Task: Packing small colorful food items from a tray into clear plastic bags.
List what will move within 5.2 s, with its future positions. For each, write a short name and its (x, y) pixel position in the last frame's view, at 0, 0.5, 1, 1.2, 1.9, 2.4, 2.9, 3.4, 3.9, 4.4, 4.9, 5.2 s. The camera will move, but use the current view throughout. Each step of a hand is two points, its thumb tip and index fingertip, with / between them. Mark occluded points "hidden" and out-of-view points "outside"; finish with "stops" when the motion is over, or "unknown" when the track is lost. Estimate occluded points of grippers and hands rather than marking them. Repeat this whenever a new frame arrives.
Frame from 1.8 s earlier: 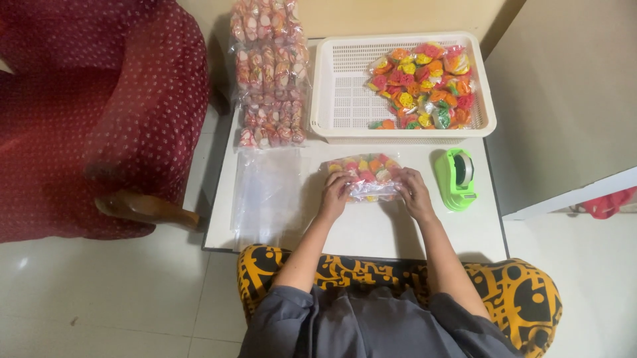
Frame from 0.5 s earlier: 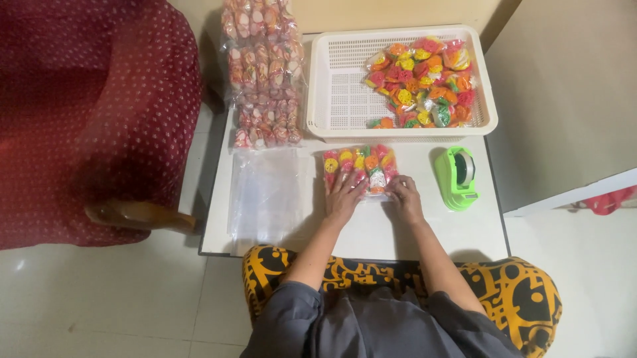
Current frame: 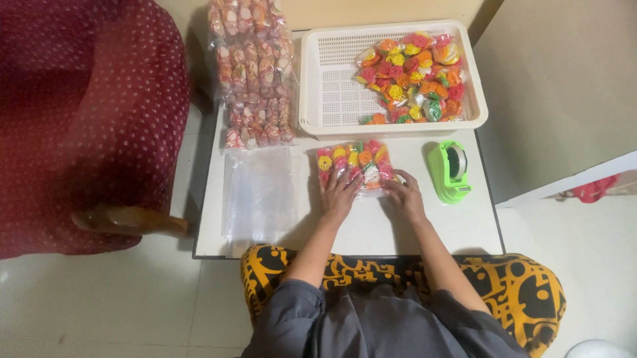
left hand: (357, 190)/(362, 176) (354, 189)/(360, 176) (354, 188)/(360, 175) (353, 188)/(359, 175) (353, 189)/(359, 175) (355, 189)/(361, 176) (357, 188)/(362, 175) (359, 190)/(379, 190) (357, 193)/(374, 189) stops
right hand: (385, 192)/(383, 185) (475, 174)/(477, 174) (462, 180)/(462, 182) (468, 187)/(467, 188) (462, 194)/(463, 195) (476, 202)/(478, 201) (382, 201)/(402, 171) (385, 190)/(405, 160) (395, 182)/(401, 176) (381, 189)/(382, 188) (380, 187)/(391, 176) (380, 187)/(387, 181)

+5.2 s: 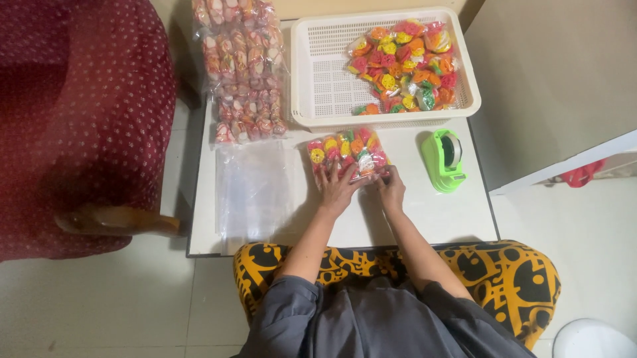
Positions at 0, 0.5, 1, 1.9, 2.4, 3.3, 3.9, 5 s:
left hand: (353, 184)/(367, 178) (352, 183)/(367, 178) (357, 183)/(365, 179) (352, 182)/(366, 179) (343, 190)/(340, 168) (342, 185)/(342, 167) stops
right hand: (374, 176)/(380, 171) (374, 179)/(374, 177) (377, 180)/(371, 170) (378, 180)/(394, 158) (372, 178)/(383, 158) (463, 165)/(467, 164) (454, 174)/(453, 175) (470, 180)/(470, 180)

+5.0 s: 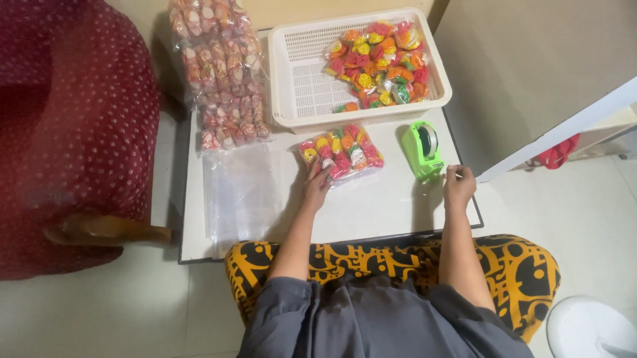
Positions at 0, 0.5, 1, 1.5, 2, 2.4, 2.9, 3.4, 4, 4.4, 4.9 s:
clear plastic bag of colorful snacks: (341, 154) (343, 157) (346, 159) (346, 159) (346, 160) (347, 161) (349, 164) (360, 198) (355, 188) stops
left hand: (334, 181)/(334, 164) (335, 185)/(337, 166) (336, 185)/(337, 166) (336, 187)/(338, 169) (337, 186)/(339, 169) (338, 189)/(340, 169) (340, 190)/(320, 166) (336, 172)/(325, 185) (341, 184)/(327, 163) (349, 192)/(341, 173) (331, 195)/(325, 196)
right hand: (453, 168)/(453, 168) (351, 186)/(355, 180) (345, 186)/(341, 175) (343, 180)/(347, 173) (345, 177)/(343, 165) (356, 143)/(357, 146) (377, 183)/(391, 157) (390, 178)/(400, 172) (366, 183)/(373, 163) (359, 189)/(364, 171) (385, 190)/(396, 181)

